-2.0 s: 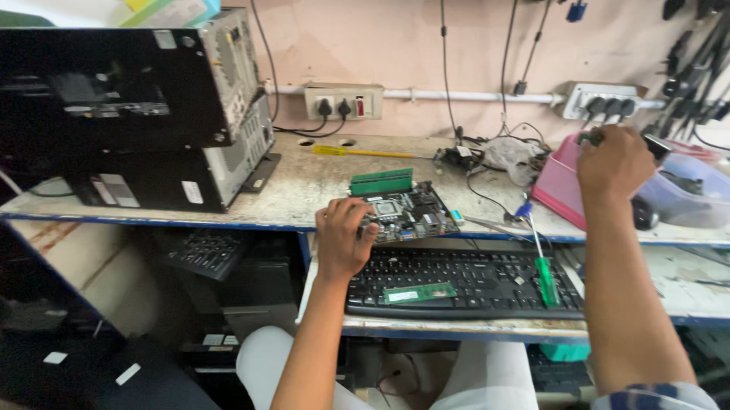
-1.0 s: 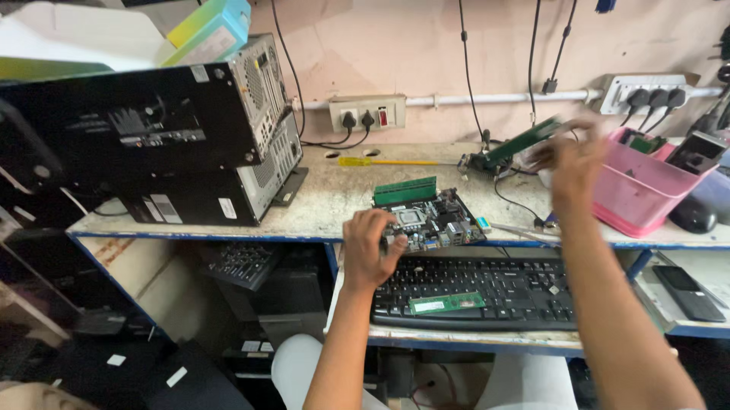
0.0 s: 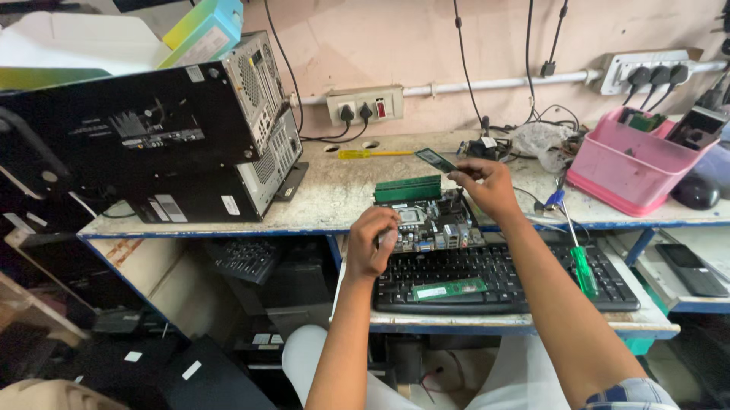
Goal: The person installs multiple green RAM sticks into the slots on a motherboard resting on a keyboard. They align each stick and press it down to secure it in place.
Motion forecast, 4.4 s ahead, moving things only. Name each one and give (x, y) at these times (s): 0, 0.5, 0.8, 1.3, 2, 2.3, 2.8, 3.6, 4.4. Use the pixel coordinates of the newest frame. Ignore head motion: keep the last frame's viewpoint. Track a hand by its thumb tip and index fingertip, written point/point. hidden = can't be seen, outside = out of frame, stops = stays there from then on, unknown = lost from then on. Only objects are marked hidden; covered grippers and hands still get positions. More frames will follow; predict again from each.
green RAM stick with wide label: (439, 162) (428, 171) (429, 173) (426, 175) (425, 170) (420, 172) (417, 178) (411, 182) (408, 183)
left hand: (396, 233)/(393, 230) (368, 207)/(366, 196) (373, 214)/(372, 196) (375, 214)/(374, 196) (376, 216)/(373, 195) (377, 216)/(373, 194) (377, 215)/(374, 194) (378, 216)/(374, 190) (377, 216)/(374, 187)

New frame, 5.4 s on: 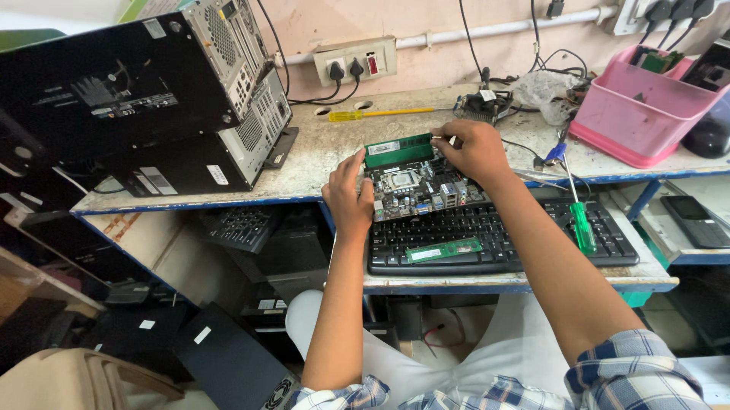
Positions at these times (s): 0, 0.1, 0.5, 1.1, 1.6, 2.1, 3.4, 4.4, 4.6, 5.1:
right hand: (434, 143)/(436, 134) (434, 143)/(436, 133) (436, 144)/(439, 136) (434, 143)/(436, 134) (439, 139)/(439, 127) (452, 124)/(451, 126) (450, 141)/(443, 132) (441, 151)/(432, 124) (439, 148)/(436, 129) (439, 137)/(440, 133)

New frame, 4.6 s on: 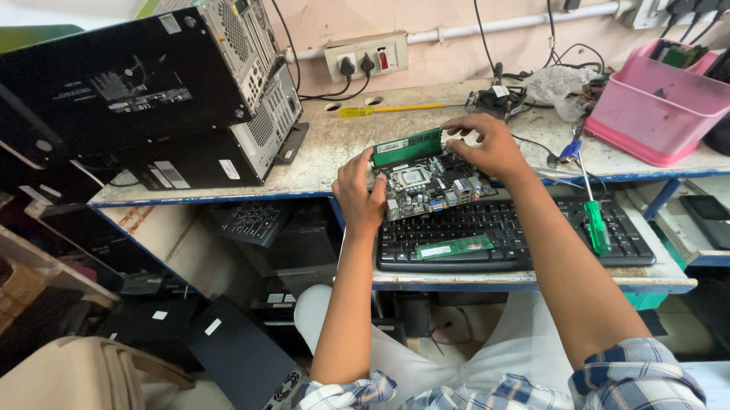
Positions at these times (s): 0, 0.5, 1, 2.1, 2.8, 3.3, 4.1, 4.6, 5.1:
green RAM stick with wide label: (407, 141) (410, 139) (408, 139) (416, 165) (418, 172) stops
green RAM stick: (408, 153) (408, 153) (408, 153) (408, 153) (408, 153) (408, 152) (409, 151) (414, 154) (417, 165)
left hand: (384, 177)/(370, 150) (385, 177)/(374, 146) (383, 176)/(373, 142) (382, 174)/(385, 161) (373, 177)/(370, 163) (375, 176)/(370, 159) (376, 175)/(375, 154) (377, 173)/(377, 157) (376, 175)/(372, 157)
right hand: (449, 145)/(446, 126) (449, 134)/(450, 130) (446, 140)/(440, 125) (458, 147)/(452, 146) (451, 155)/(445, 144) (449, 158)/(443, 138) (451, 155)/(447, 139) (455, 144)/(456, 144) (458, 145)/(454, 138)

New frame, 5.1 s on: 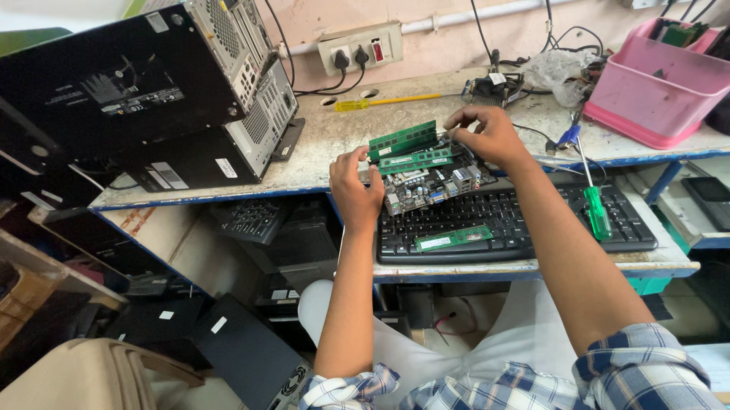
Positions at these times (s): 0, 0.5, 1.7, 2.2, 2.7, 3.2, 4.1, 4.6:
green RAM stick: (403, 133) (403, 133) (402, 134) (408, 142) (418, 175) stops
left hand: (373, 168)/(367, 150) (374, 169)/(366, 148) (373, 166)/(367, 142) (376, 161)/(370, 146) (377, 162)/(377, 162) (372, 163)/(364, 148) (371, 166)/(365, 153) (383, 165)/(368, 145)
right hand: (455, 135)/(451, 128) (448, 144)/(439, 127) (447, 149)/(438, 129) (452, 139)/(450, 136) (468, 132)/(464, 145) (448, 140)/(441, 127) (450, 144)/(443, 126) (449, 149)/(440, 124)

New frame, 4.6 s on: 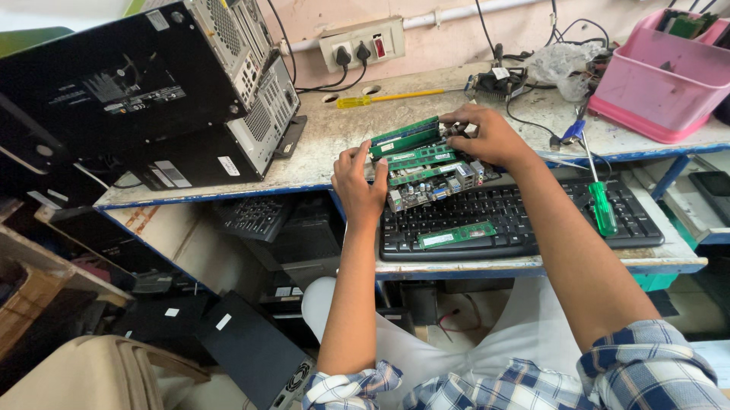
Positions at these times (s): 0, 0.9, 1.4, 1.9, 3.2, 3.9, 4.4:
green RAM stick: (405, 130) (414, 145) (421, 168) (424, 175) stops
left hand: (385, 162)/(370, 143) (372, 158)/(373, 149) (370, 157)/(377, 158) (367, 159)/(366, 146) (379, 166)/(372, 144) (379, 165)/(369, 141) (378, 164)/(372, 137)
right hand: (452, 145)/(442, 121) (457, 133)/(455, 131) (468, 128)/(464, 137) (455, 136)/(448, 126) (446, 149)/(439, 119) (445, 149)/(434, 101) (451, 138)/(448, 117)

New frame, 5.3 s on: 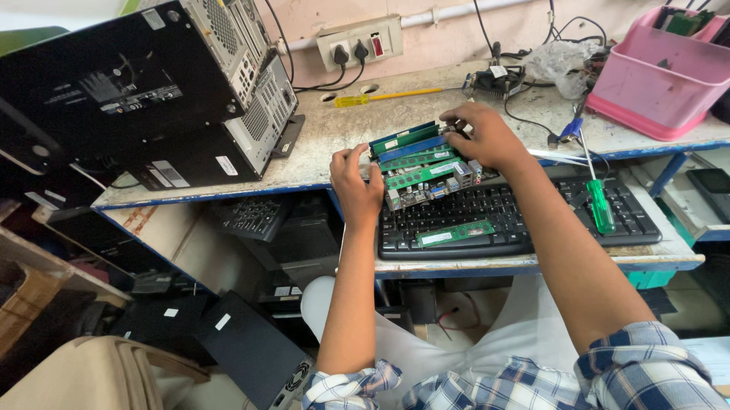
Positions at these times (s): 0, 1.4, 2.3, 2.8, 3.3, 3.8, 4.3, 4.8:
green RAM stick with small sticker: (405, 139) (406, 136) (409, 135) (416, 150) (418, 155) (419, 159) (419, 165) (418, 166)
left hand: (374, 166)/(367, 147) (377, 166)/(372, 147) (376, 162)/(372, 144) (372, 159)/(375, 157) (374, 160)/(377, 160) (373, 164)/(377, 163) (374, 163)/(377, 159) (384, 166)/(371, 142)
right hand: (447, 139)/(445, 119) (448, 142)/(442, 122) (458, 134)/(450, 124) (469, 134)/(461, 133) (472, 139)/(463, 140) (473, 140)/(466, 144) (472, 140)/(465, 145) (460, 142)/(451, 113)

